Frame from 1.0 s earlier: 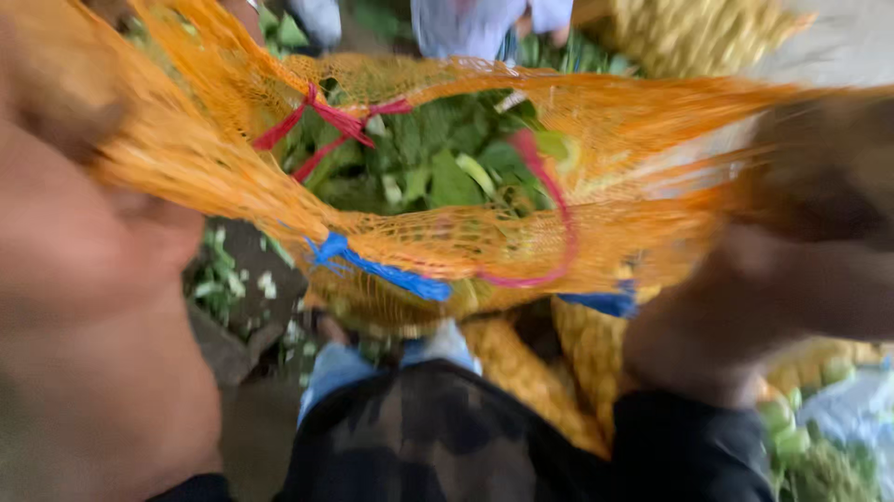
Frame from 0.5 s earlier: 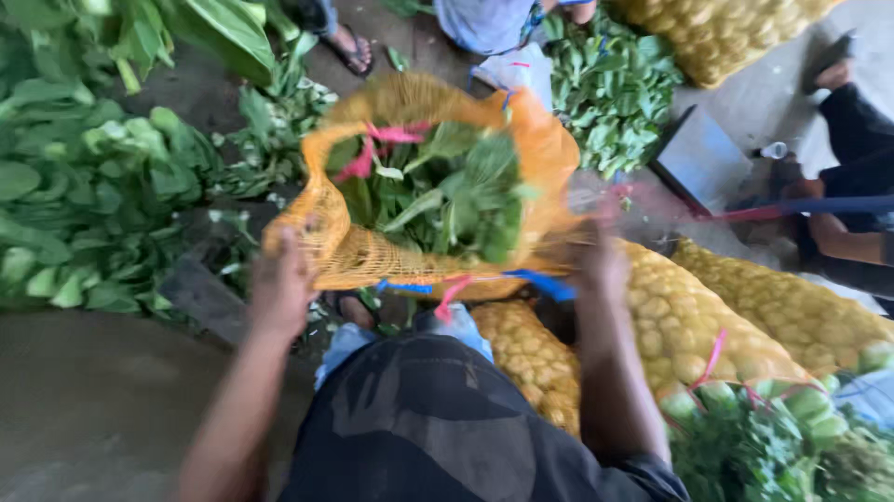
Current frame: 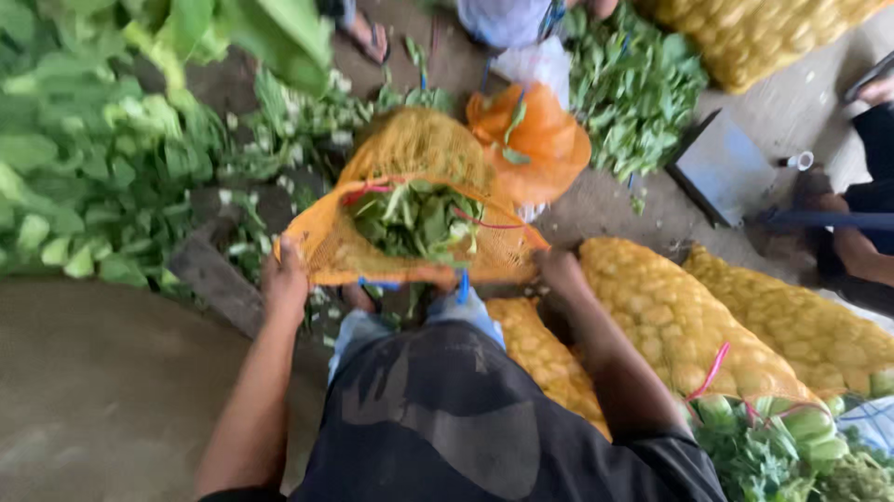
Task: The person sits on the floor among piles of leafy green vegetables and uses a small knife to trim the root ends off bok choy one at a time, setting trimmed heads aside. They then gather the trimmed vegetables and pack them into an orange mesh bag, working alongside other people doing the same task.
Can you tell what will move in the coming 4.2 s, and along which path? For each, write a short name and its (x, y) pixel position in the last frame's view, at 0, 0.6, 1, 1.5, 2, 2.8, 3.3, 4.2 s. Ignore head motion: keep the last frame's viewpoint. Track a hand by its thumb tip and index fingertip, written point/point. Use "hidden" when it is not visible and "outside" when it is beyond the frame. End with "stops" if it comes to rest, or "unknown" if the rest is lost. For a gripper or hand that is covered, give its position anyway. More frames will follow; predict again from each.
orange mesh bag of leafy greens: (416, 209) (410, 182) (403, 182) (404, 173) (395, 162) (407, 207) (396, 176) (398, 175)
left hand: (289, 230)/(308, 233) (273, 193)/(284, 208) (294, 227)/(302, 241) (256, 161)/(263, 166) (275, 166)/(283, 163) (323, 264)/(331, 261) (279, 185)/(279, 181) (297, 191)/(288, 193)
right hand: (536, 235)/(538, 250) (530, 153)/(537, 168) (505, 172)/(509, 184) (520, 157)/(527, 171) (525, 166)/(532, 178) (537, 234)/(548, 247) (524, 163)/(534, 178) (513, 168)/(523, 180)

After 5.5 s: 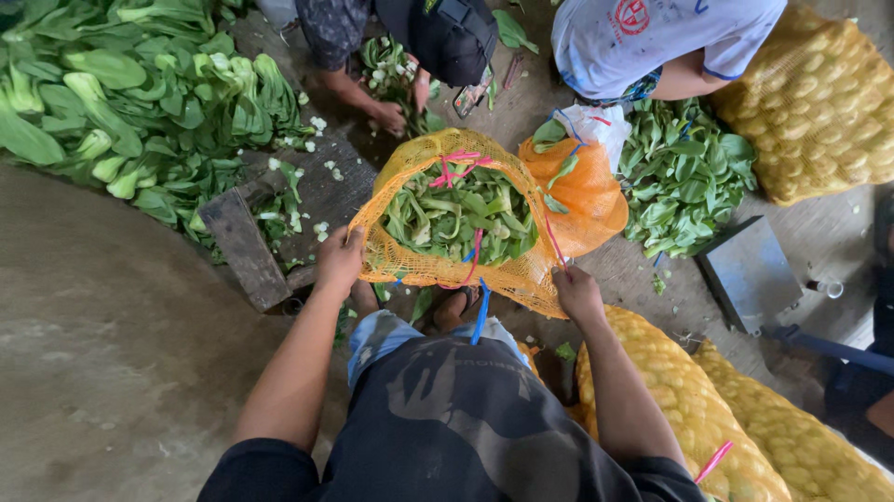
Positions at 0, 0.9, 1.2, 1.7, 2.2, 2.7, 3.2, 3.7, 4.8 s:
left hand: (361, 227)/(366, 239) (354, 209)/(357, 217) (354, 202)/(358, 214) (353, 195)/(360, 203) (352, 203)/(356, 209) (353, 208)/(355, 218) (354, 211)/(355, 224) (359, 203)/(341, 201) (356, 201)/(351, 212)
right hand: (553, 268)/(560, 279) (549, 257)/(556, 269) (554, 252)/(561, 263) (560, 250)/(564, 261) (558, 259)/(558, 268) (555, 261)/(558, 268) (552, 261)/(555, 269) (549, 261)/(552, 272) (544, 254)/(548, 266)

